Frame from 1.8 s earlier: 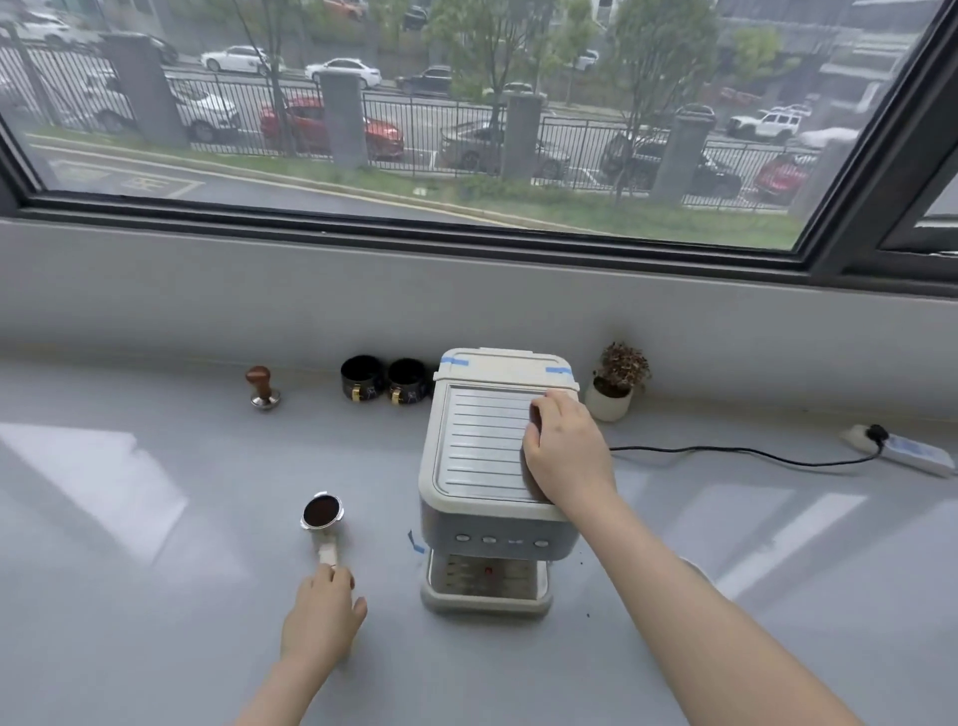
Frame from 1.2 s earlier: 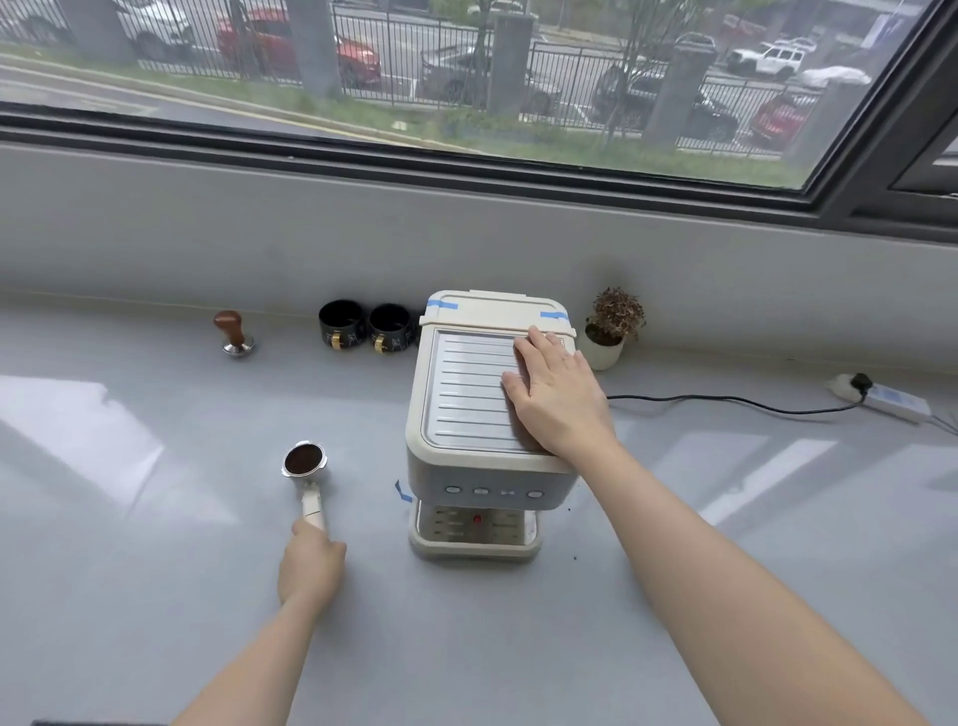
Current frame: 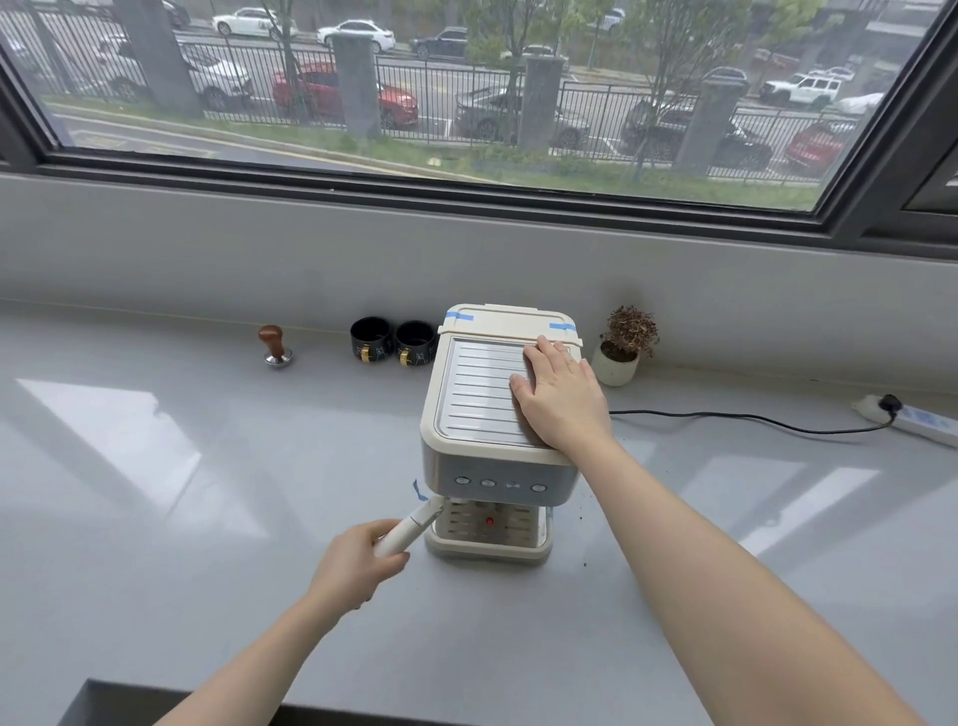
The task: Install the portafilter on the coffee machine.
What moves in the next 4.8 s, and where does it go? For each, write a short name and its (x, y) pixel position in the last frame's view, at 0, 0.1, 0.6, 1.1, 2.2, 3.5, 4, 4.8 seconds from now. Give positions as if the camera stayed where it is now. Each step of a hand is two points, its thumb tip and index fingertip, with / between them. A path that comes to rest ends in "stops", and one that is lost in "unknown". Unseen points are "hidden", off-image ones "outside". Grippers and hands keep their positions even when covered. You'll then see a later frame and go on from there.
cream-handled portafilter: (425, 513) (427, 514) (441, 512) (428, 504) (431, 507) (434, 508) (463, 517) (486, 519)
left hand: (399, 557)/(416, 531) (405, 552)/(422, 525) (436, 537)/(454, 514) (419, 529)/(439, 514) (427, 530)/(450, 511) (435, 532)/(453, 510) (471, 555)/(462, 562) (499, 553)/(487, 569)

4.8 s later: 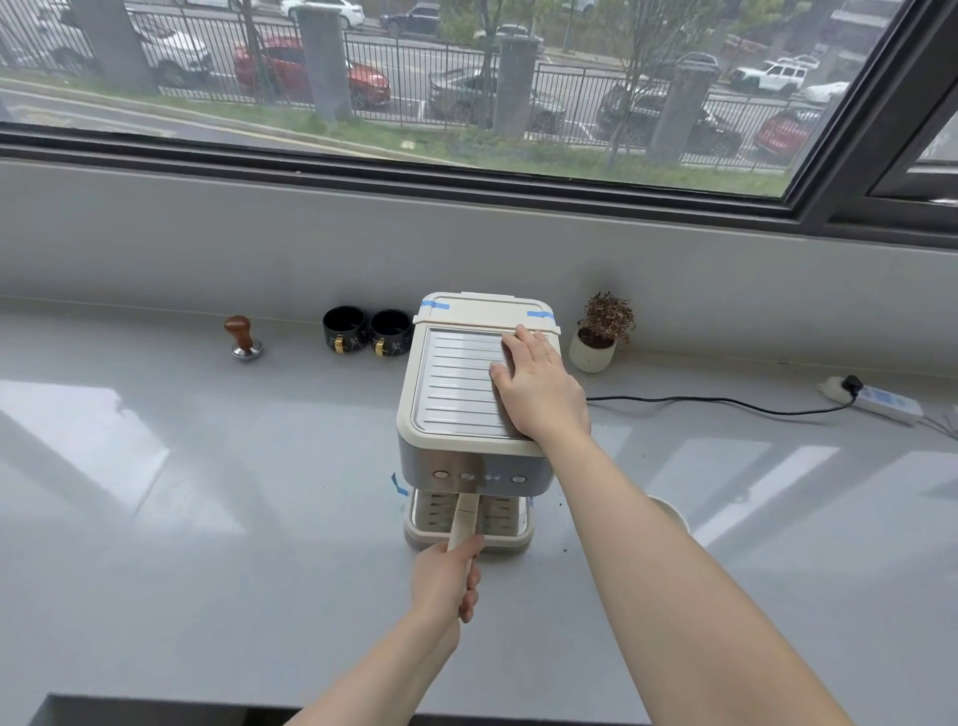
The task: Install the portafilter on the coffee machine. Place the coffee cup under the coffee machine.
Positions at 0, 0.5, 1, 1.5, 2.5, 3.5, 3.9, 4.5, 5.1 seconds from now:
white coffee cup: (669, 515) (669, 515) (669, 515) (666, 522) (660, 533) (543, 522) (488, 520) (476, 512) (474, 509)
left hand: (479, 543)/(468, 560) (479, 540)/(467, 559) (473, 541)/(471, 561) (389, 471)/(386, 457) (431, 429)/(429, 395) stops
right hand: (501, 359)/(507, 331) (502, 358)/(508, 331) (501, 359)/(509, 331) (505, 366)/(508, 341) (660, 565)/(685, 565) (568, 531)/(561, 540) (513, 519)/(508, 531) (508, 505)/(509, 530) (495, 496)/(496, 516)

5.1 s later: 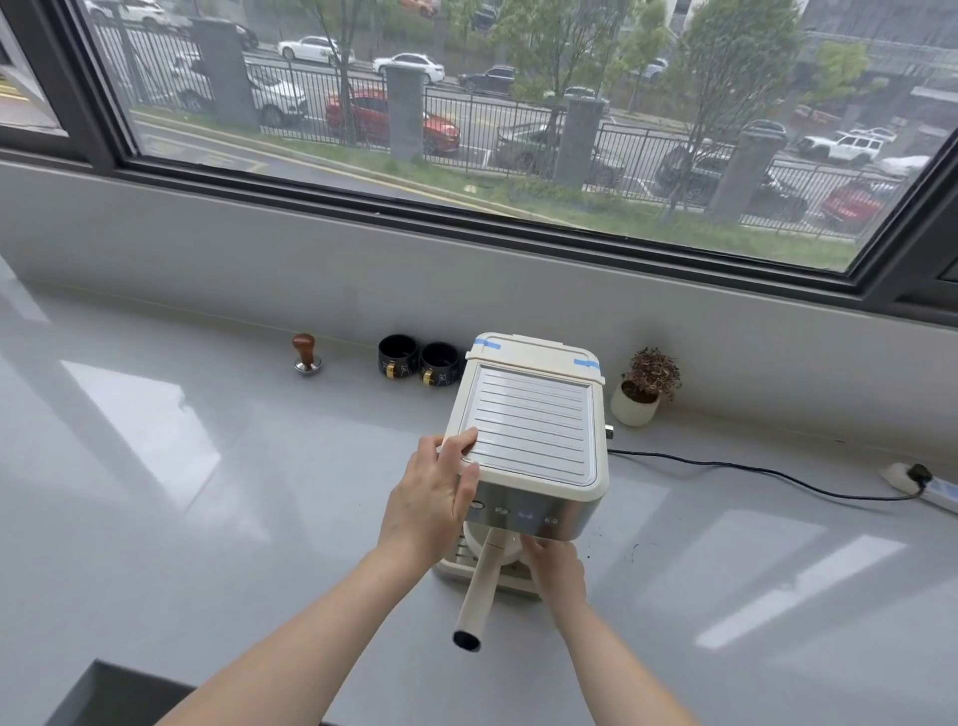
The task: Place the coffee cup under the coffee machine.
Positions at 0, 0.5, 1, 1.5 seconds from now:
left hand: (474, 461)/(474, 433) (472, 462)/(472, 432) (475, 519)/(473, 435) (472, 514)/(469, 435)
right hand: (524, 537)/(523, 557) (605, 471)/(602, 445) (518, 513)/(561, 464) (518, 515)/(561, 466)

